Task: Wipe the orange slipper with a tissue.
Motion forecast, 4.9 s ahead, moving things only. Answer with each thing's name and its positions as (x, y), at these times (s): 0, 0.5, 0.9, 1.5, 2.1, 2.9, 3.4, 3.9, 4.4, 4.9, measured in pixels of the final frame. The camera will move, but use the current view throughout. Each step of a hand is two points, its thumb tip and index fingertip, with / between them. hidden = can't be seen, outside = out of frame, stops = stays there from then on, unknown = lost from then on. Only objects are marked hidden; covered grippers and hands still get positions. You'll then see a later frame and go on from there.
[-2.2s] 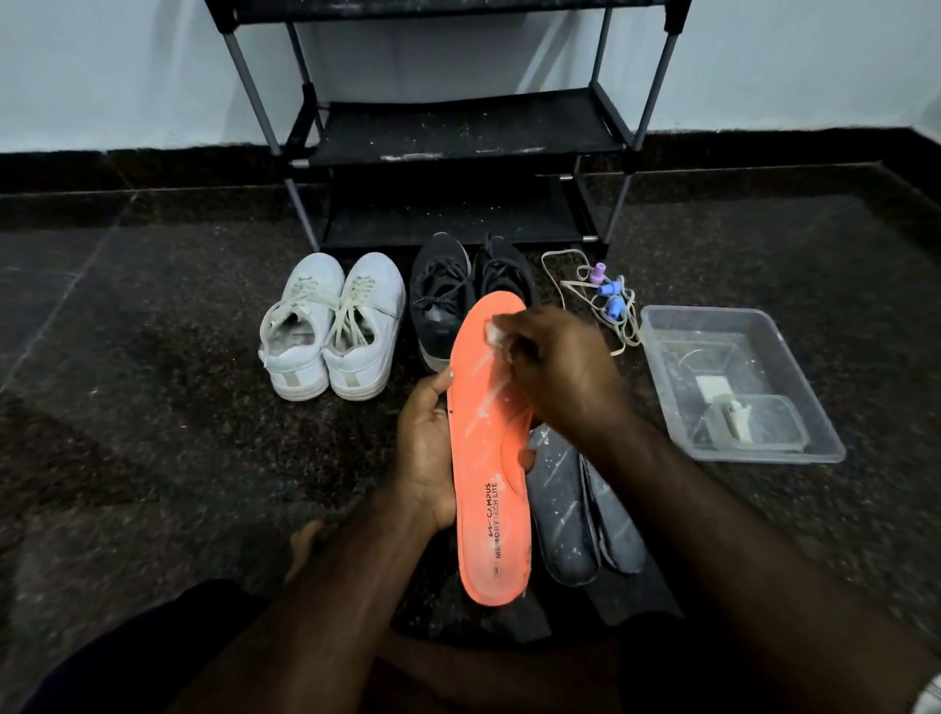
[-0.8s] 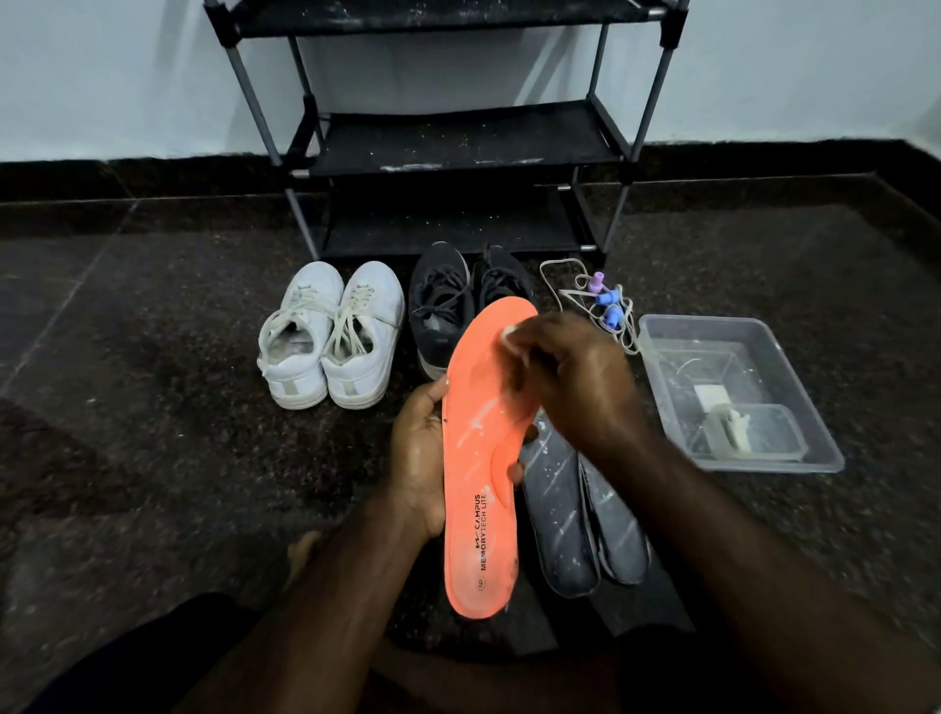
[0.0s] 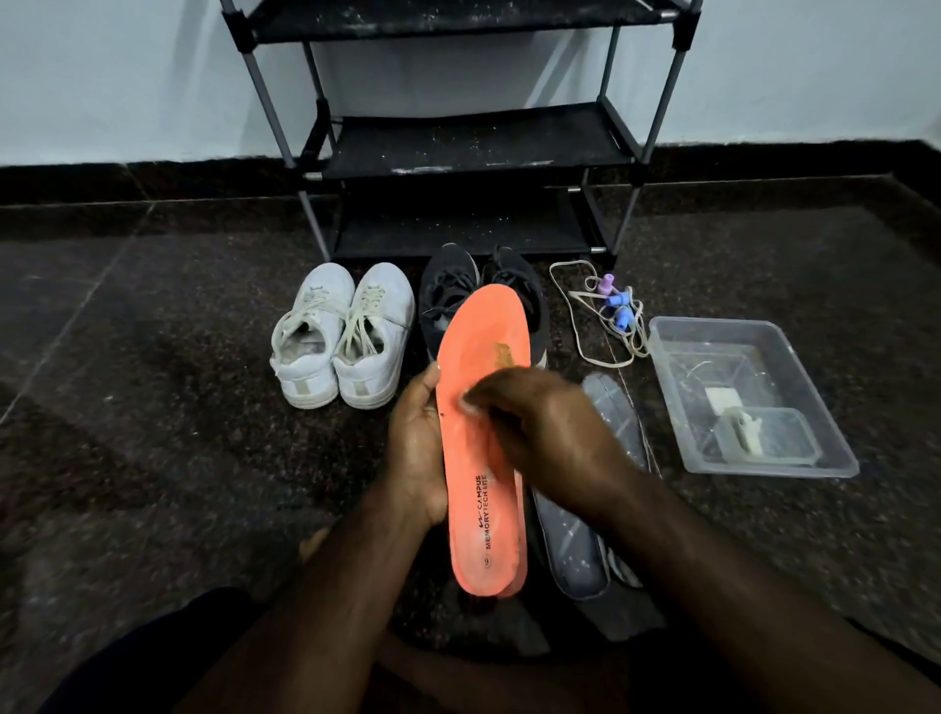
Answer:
crumpled white tissue: (469, 403) (487, 397) (473, 385) (477, 380) (462, 396) (471, 380) (489, 345) (453, 395) (460, 429) (461, 406)
left hand: (447, 368)/(509, 370) (442, 371)/(500, 366) (442, 369)/(500, 366) (435, 372)/(487, 363) (438, 370)/(490, 363) (444, 371)/(506, 367) (456, 370)/(508, 362) (449, 367)/(498, 365) (426, 357)/(496, 359) (441, 358)/(501, 366)
right hand: (494, 416)/(467, 400) (491, 378)/(481, 370) (490, 402)/(474, 369) (489, 385)/(478, 369) (467, 392)/(456, 370) (487, 385)/(469, 369) (499, 356)/(485, 332) (474, 410)/(449, 394) (481, 427)/(452, 414) (474, 409)/(452, 397)

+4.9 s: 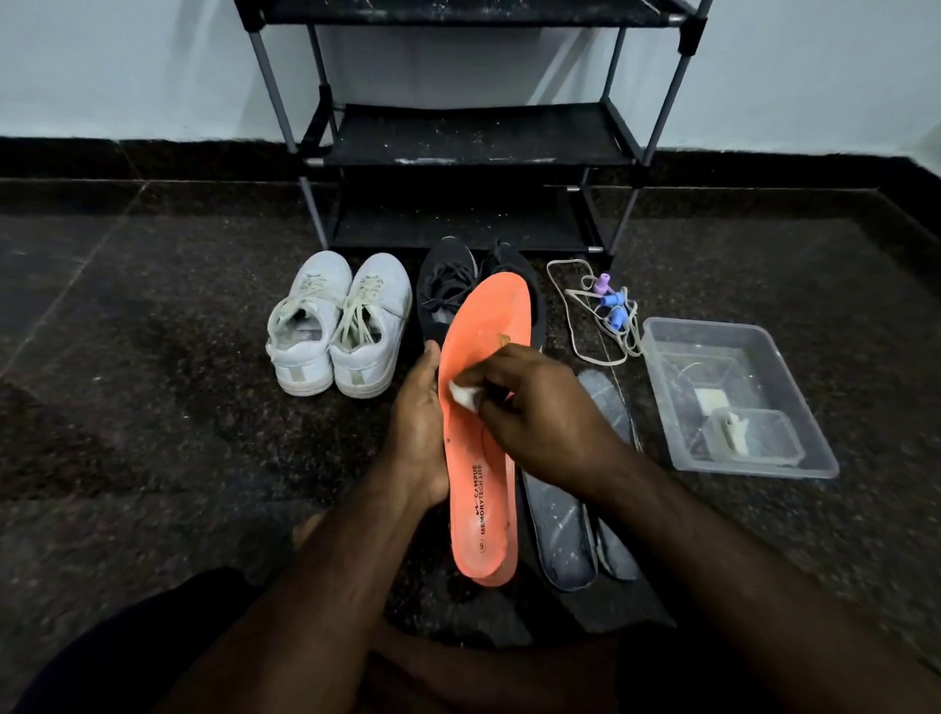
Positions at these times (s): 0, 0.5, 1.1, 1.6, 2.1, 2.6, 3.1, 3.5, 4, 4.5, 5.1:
orange insole: (473, 427) (479, 425) (474, 419) (474, 413) (464, 397) (441, 384) (452, 374) (448, 356) (446, 360) (442, 356) (439, 356)
crumpled white tissue: (463, 395) (474, 303) (522, 288) (477, 365) (443, 436) (450, 458) (488, 383) (459, 410) (471, 403) (473, 395) (462, 417)
left hand: (443, 348)/(502, 358) (454, 343)/(511, 344) (441, 339)/(505, 347) (419, 342)/(488, 345) (415, 334)/(484, 350) (378, 318)/(462, 328) (403, 325)/(481, 339) (403, 332)/(485, 349) (402, 332)/(474, 348) (397, 327)/(467, 343) (393, 330)/(467, 344)
right hand: (476, 398)/(454, 385) (494, 320)/(480, 296) (532, 284)/(516, 274) (487, 372)/(472, 358) (467, 445)/(431, 428) (469, 452)/(440, 443) (498, 370)/(485, 358) (475, 419)/(458, 404) (480, 404)/(470, 391) (489, 393)/(474, 377) (478, 422)/(464, 402)

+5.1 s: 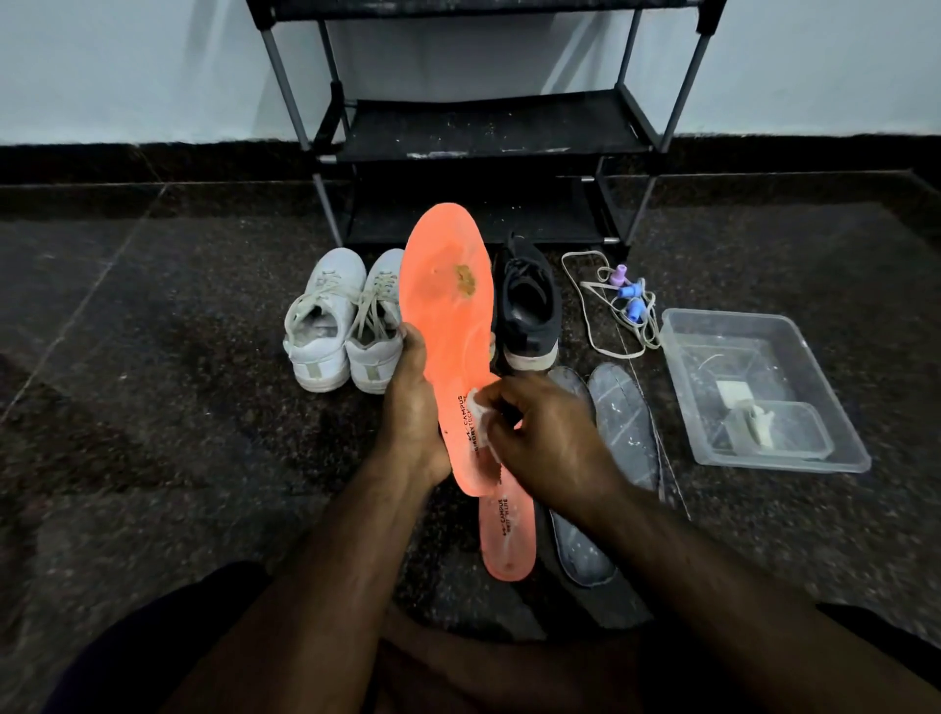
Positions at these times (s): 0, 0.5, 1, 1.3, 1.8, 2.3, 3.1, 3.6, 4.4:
orange insole: (454, 350) (438, 348) (459, 338) (483, 346) (469, 339) (461, 330) (450, 321) (448, 323) (487, 342)
crumpled white tissue: (478, 411) (462, 428) (465, 416) (474, 406) (462, 445) (469, 425) (478, 405) (462, 437) (456, 400)
left hand: (408, 325)/(482, 338) (391, 325)/(475, 328) (404, 321)/(490, 327) (442, 338)/(511, 363) (432, 327)/(501, 358) (425, 322)/(499, 349) (415, 318)/(486, 339) (412, 324)/(484, 343) (450, 340)/(507, 347)
right hand: (494, 416)/(479, 396) (478, 428)/(461, 406) (474, 414)/(461, 397) (477, 397)/(471, 381) (481, 438)/(459, 421) (480, 427)/(460, 415) (500, 403)/(473, 390) (483, 442)/(453, 429) (479, 415)/(454, 403)

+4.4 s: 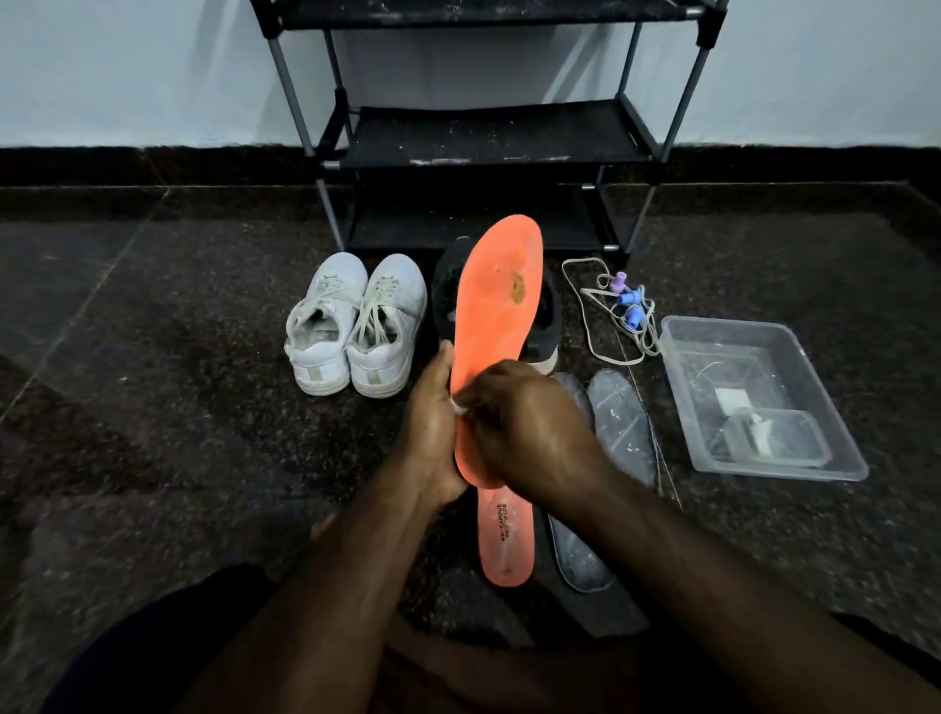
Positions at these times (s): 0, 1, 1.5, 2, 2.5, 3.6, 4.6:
orange insole: (488, 347) (491, 356) (492, 353) (499, 365) (477, 400) (498, 447) (493, 456)
crumpled white tissue: (457, 405) (458, 422) (482, 366) (508, 332) (484, 354) (457, 372) (514, 302)
left hand: (452, 346)/(508, 353) (450, 341)/(510, 362) (456, 337)/(520, 361) (468, 331)/(533, 341) (432, 317)/(509, 325) (430, 329)/(512, 357) (456, 334)/(513, 335)
right hand: (480, 421)/(455, 408) (484, 442)/(451, 430) (503, 394)/(476, 379) (525, 354)/(508, 340) (511, 373)/(490, 359) (463, 382)/(453, 365) (515, 303)/(503, 288)

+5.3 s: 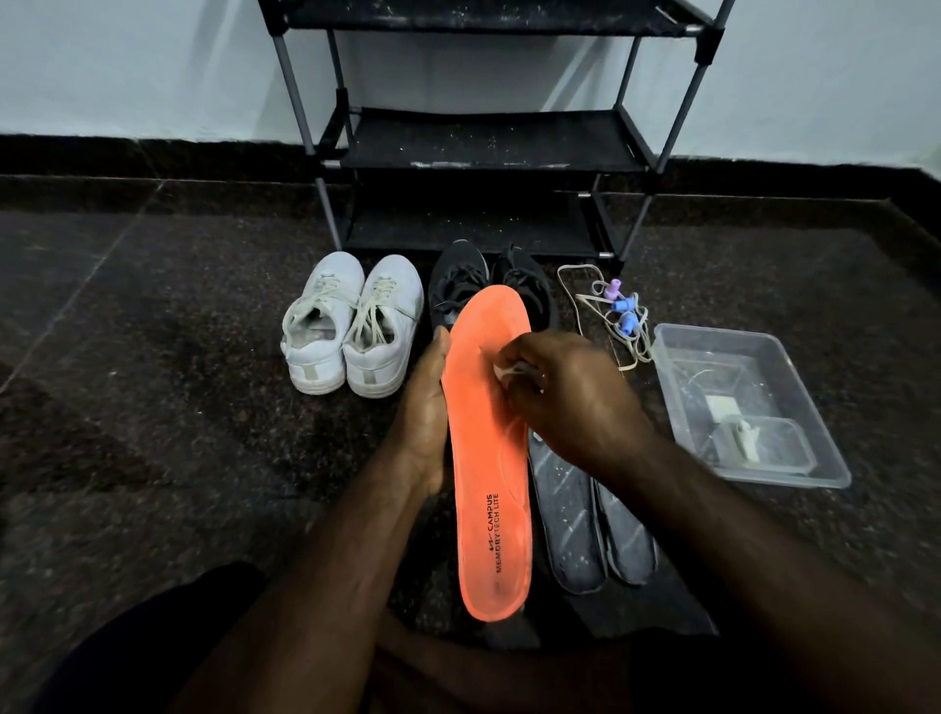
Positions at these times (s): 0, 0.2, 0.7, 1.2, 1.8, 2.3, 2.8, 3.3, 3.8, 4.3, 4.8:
orange insole: (488, 452) (484, 450) (492, 376) (478, 371) (440, 358) (402, 383) (425, 486) (423, 490) (419, 480) stops
orange insole: (493, 549) (493, 549) (493, 549) (493, 549) (493, 549) (493, 549) (493, 549) (493, 549) (493, 549) (552, 461) (572, 464)
crumpled white tissue: (513, 374) (519, 385) (527, 327) (499, 397) (494, 441) (527, 466) (526, 491) (523, 483) (525, 466) (518, 477) (542, 444)
left hand: (442, 334)/(508, 348) (434, 334)/(502, 347) (450, 328)/(515, 342) (436, 327)/(495, 344) (396, 328)/(464, 330) (351, 338)/(407, 346) (402, 431)/(419, 457) (409, 466)/(389, 480) (463, 455)/(454, 456) (484, 437)/(476, 454) (466, 443)/(466, 449)
right hand: (515, 377)/(499, 359) (515, 392)/(504, 373) (530, 340)/(524, 324) (505, 407)/(493, 390) (484, 453)/(489, 432) (517, 478)/(516, 468) (525, 503)/(514, 487) (522, 485)/(512, 468) (525, 462)/(513, 455) (523, 475)/(510, 463) (531, 446)/(534, 436)

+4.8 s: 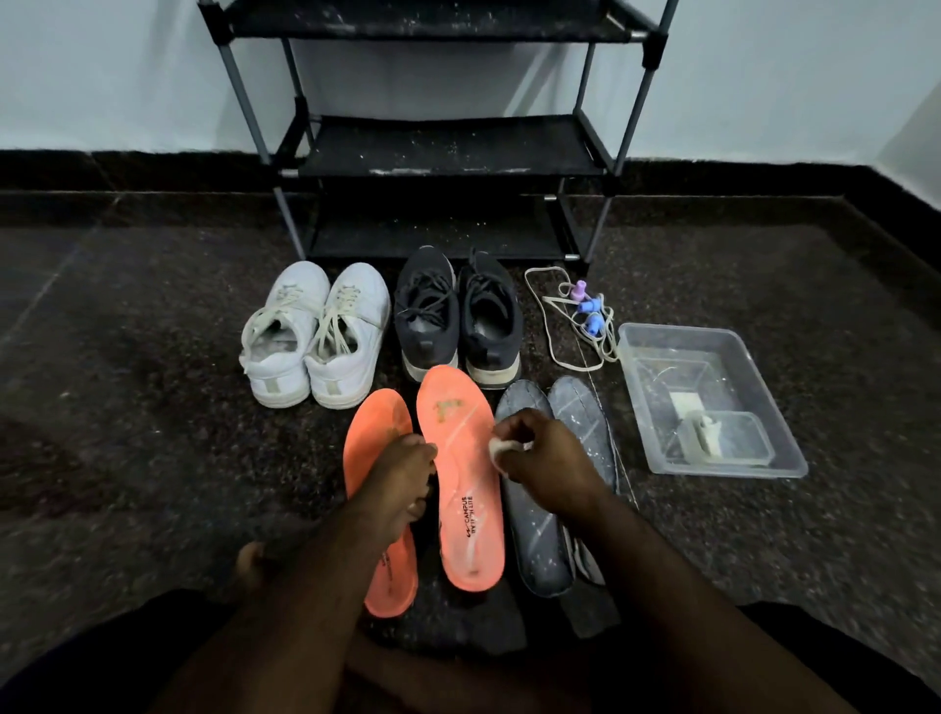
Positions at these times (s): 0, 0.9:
orange insole: (465, 477) (435, 455)
crumpled white tissue: (504, 448) (489, 428)
left hand: (430, 450)/(429, 457) (376, 340)/(448, 340)
right hand: (493, 451)/(496, 440) (476, 436)/(479, 417)

